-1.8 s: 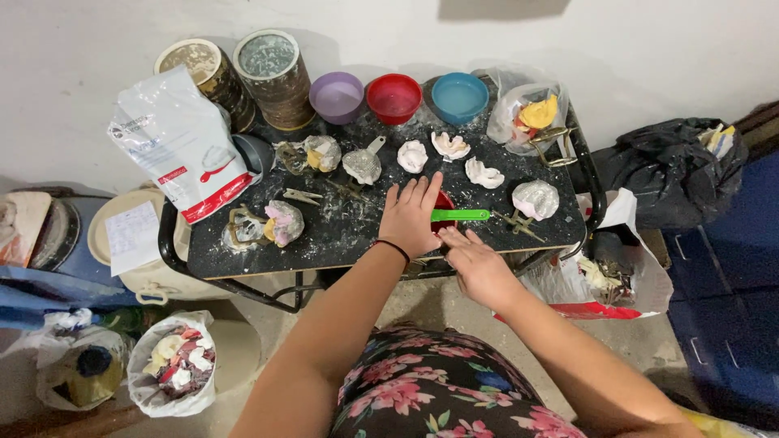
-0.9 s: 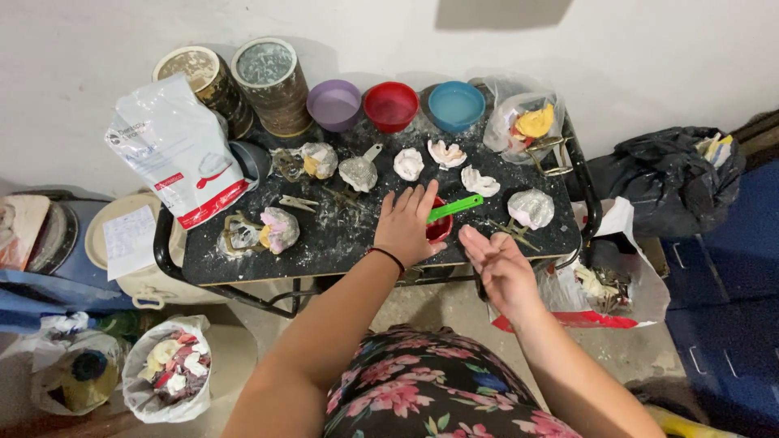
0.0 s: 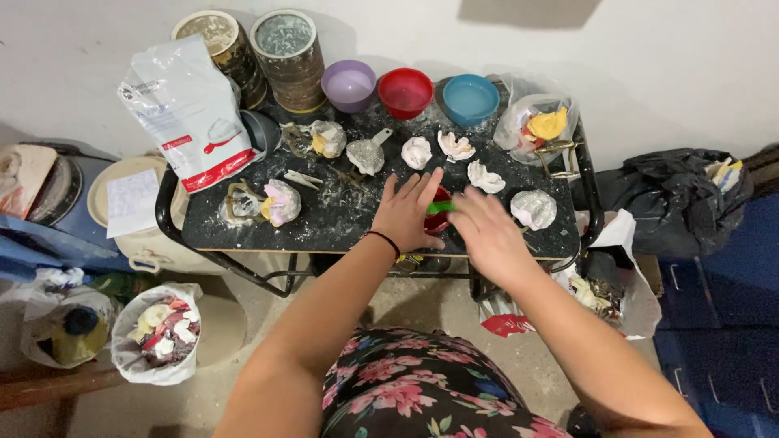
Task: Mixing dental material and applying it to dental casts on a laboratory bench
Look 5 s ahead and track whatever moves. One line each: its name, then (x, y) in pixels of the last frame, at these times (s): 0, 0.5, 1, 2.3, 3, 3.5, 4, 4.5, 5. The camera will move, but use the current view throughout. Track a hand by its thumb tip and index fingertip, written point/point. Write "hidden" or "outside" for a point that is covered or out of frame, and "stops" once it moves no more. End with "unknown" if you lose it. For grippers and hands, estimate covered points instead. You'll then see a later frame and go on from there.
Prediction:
red mixing bowl: (436, 213) (419, 203) (443, 209) (438, 205) (423, 209) (436, 207) (506, 249) (627, 279) (713, 291)
green spatula: (443, 207) (440, 200) (436, 214) (460, 225) (478, 194) (481, 192) (528, 257) (666, 287) (757, 305)
left hand: (441, 247)/(439, 169) (402, 225)/(372, 161) (440, 233)/(449, 171) (442, 227)/(444, 166) (396, 210)/(400, 192) (415, 165)/(444, 171) (512, 200)/(531, 222) (647, 262)/(653, 255) (724, 264)/(735, 257)
right hand: (461, 225)/(451, 215) (466, 227)/(461, 231) (459, 251)/(446, 226) (482, 249)/(478, 262) (462, 214)/(460, 209) (472, 234)/(486, 227) (541, 303)/(537, 290) (661, 330)/(655, 324) (728, 348)/(709, 324)

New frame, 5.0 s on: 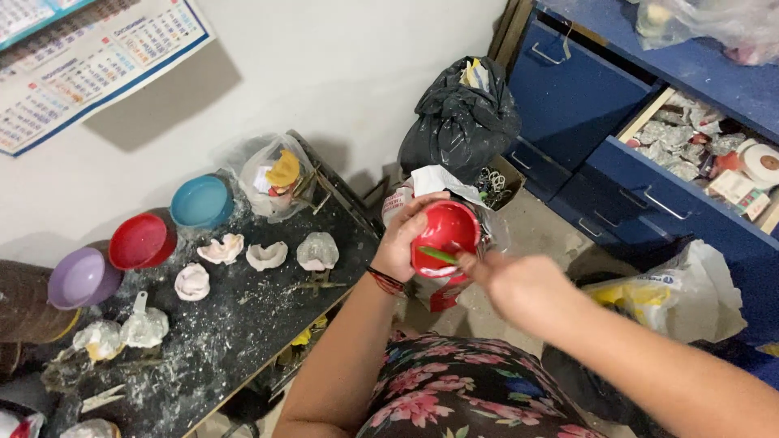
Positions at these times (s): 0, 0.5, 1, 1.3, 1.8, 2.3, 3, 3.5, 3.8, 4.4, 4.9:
red mixing bowl: (444, 238) (448, 189) (460, 167) (455, 167) (460, 167) (455, 153) (441, 153) (443, 202) (444, 203) (450, 186) (453, 173)
green spatula: (441, 255) (435, 217) (447, 176) (443, 179) (464, 168) (476, 156) (493, 161) (510, 157) (497, 176) (485, 194) (495, 192)
left hand: (428, 218)/(444, 194) (428, 163)/(446, 148) (454, 154)/(462, 136) (450, 153)/(452, 136) (460, 154)/(459, 135) (460, 151)/(459, 125) (420, 123)/(434, 124) (447, 164)/(457, 172) (460, 161)/(467, 177) (456, 150)/(456, 165) (449, 143)/(452, 149)
right hand: (485, 275)/(467, 261) (474, 257)/(458, 233) (481, 205)/(469, 190) (479, 209)/(470, 204) (497, 190)/(489, 184) (501, 176)/(499, 151) (510, 185)/(504, 176) (526, 167)/(521, 152) (516, 179)/(511, 166) (505, 199)/(501, 189) (519, 200)/(502, 192)

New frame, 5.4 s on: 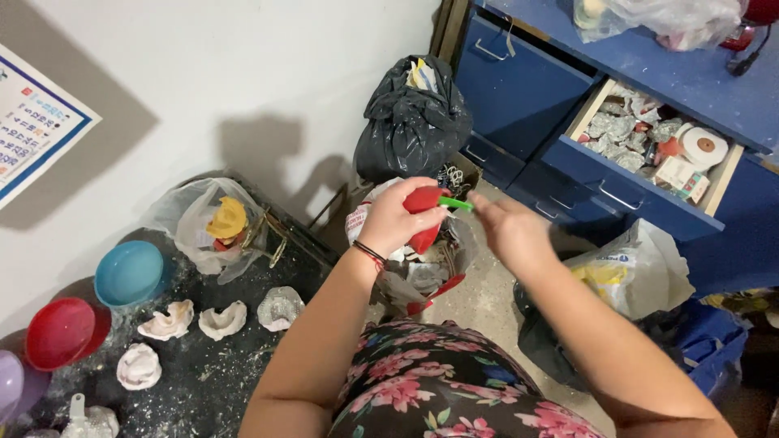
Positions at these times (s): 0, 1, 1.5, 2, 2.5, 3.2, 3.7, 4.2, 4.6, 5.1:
red mixing bowl: (424, 214) (403, 232) (414, 234) (408, 217) (411, 243) (407, 240) (378, 231) (355, 383) outside outside
green spatula: (456, 203) (441, 204) (437, 205) (412, 263) (459, 222) (455, 240) (449, 255) (452, 283) (477, 349) outside
left hand: (447, 216)/(436, 183) (388, 198)/(414, 194) (427, 217)/(422, 197) (402, 200)/(401, 177) (399, 205)/(424, 204) (425, 225)/(415, 206) (393, 230)/(375, 197) (331, 380)/(330, 347) outside/(297, 406) outside
right hand: (476, 213)/(470, 200) (462, 204)/(456, 191) (465, 199)/(453, 190) (431, 281)/(418, 277) (474, 237)/(473, 223) (489, 242)/(479, 232) (474, 269)/(471, 266) (480, 310)/(458, 284) (503, 345)/(501, 346) outside

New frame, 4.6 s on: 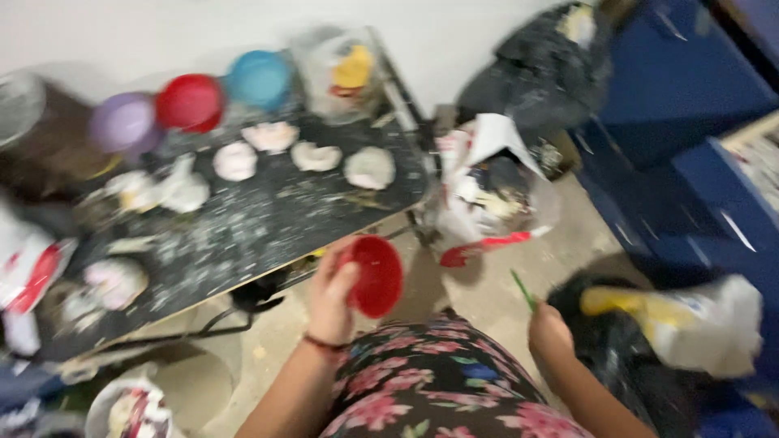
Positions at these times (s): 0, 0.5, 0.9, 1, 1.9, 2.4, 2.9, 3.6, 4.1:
red mixing bowl: (372, 276) (216, 344) (203, 334) (205, 318) (199, 256) stops
green spatula: (523, 290) (273, 334) (223, 346) (241, 309) (255, 228) stops
round white dental cast: (235, 161) (235, 161) (235, 161) (235, 161) (228, 162) (237, 165) (216, 211) (268, 224) (275, 228)
left hand: (358, 267)/(358, 242) (175, 351)/(198, 319) (182, 374)/(188, 327) (192, 357)/(189, 321) (153, 290)/(129, 270) (133, 246)/(142, 225) (211, 217)/(234, 196) (271, 245)/(273, 202) (268, 235)/(279, 210)
right hand: (539, 310)/(533, 313) (275, 347)/(275, 331) (229, 347)/(238, 312) (252, 314)/(255, 291) (235, 186)/(240, 168) (246, 187)/(250, 177) (221, 240)/(229, 226) (286, 248)/(289, 249) (511, 201)/(518, 200)

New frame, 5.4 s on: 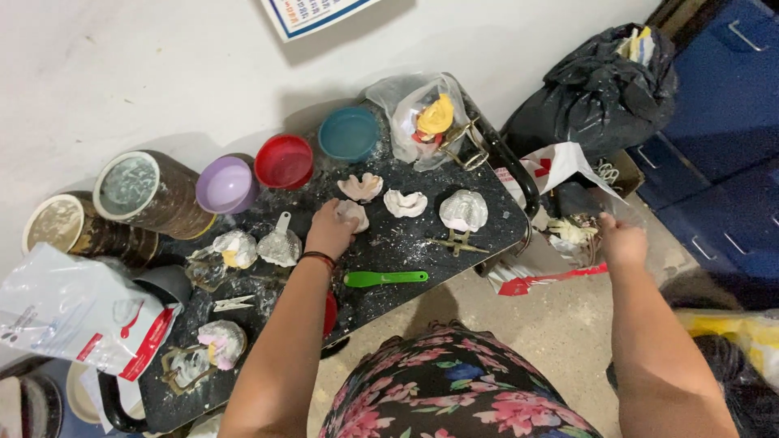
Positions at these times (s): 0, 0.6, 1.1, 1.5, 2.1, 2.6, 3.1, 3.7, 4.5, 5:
impression tray with white impression: (279, 246) (279, 246) (279, 246) (279, 246) (279, 246) (286, 240) (243, 257) (273, 264) (281, 267) (283, 284)
green dental cast on metal articulator: (274, 274) (274, 274) (274, 274) (274, 274) (274, 274) (274, 271) (273, 266) (316, 262) (316, 269) (316, 281)
left hand: (355, 221)/(337, 201) (414, 234)/(434, 224) (389, 331)/(409, 291) (294, 303)/(305, 264) (301, 283)/(314, 271) (302, 263)/(273, 235) (254, 284)/(249, 222) (289, 311)/(239, 224) (292, 307)/(280, 242) (281, 313)/(279, 258)
right hand: (604, 212)/(606, 234) (449, 260)/(416, 234) (436, 272)/(440, 260) (323, 313)/(328, 258) (513, 274)/(522, 306) (521, 317)/(530, 309) (314, 310)/(321, 267) (338, 288)/(345, 273) (336, 288)/(339, 281) (337, 287)/(338, 288)

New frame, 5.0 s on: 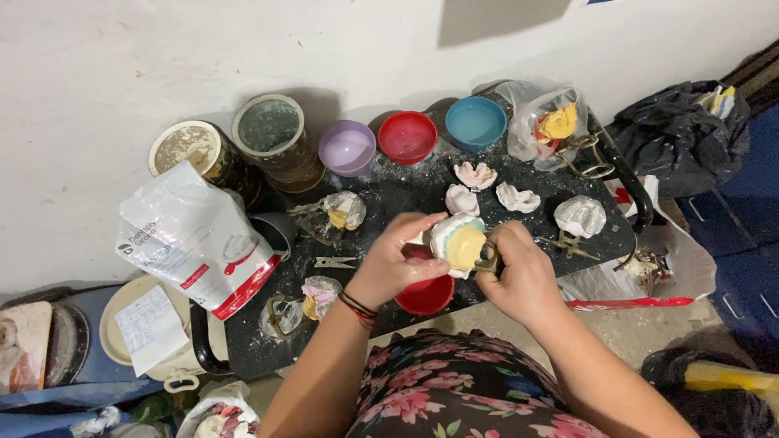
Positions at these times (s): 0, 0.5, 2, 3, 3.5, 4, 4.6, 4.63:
impression tray with white impression: (448, 242) (452, 259) (451, 268) (466, 276) (476, 274) (484, 272) (495, 279) (496, 281)
green dental cast on metal articulator: (470, 247) (471, 269) (467, 270) (625, 242) (610, 267) (605, 290) (612, 299) (614, 299)
left hand: (448, 268)/(441, 219) (450, 265)/(455, 232) (468, 317)/(462, 229) (466, 322)/(473, 229) (471, 312)/(485, 229) (473, 310)/(487, 231) (486, 313)/(497, 237) (486, 312)/(499, 237)
right hand: (489, 256)/(493, 257) (495, 266)/(496, 270) (485, 271)/(495, 276) (592, 249)/(578, 240) (575, 275)/(568, 257) (563, 290)/(559, 281) (572, 296)/(568, 288) (572, 298)/(567, 290)

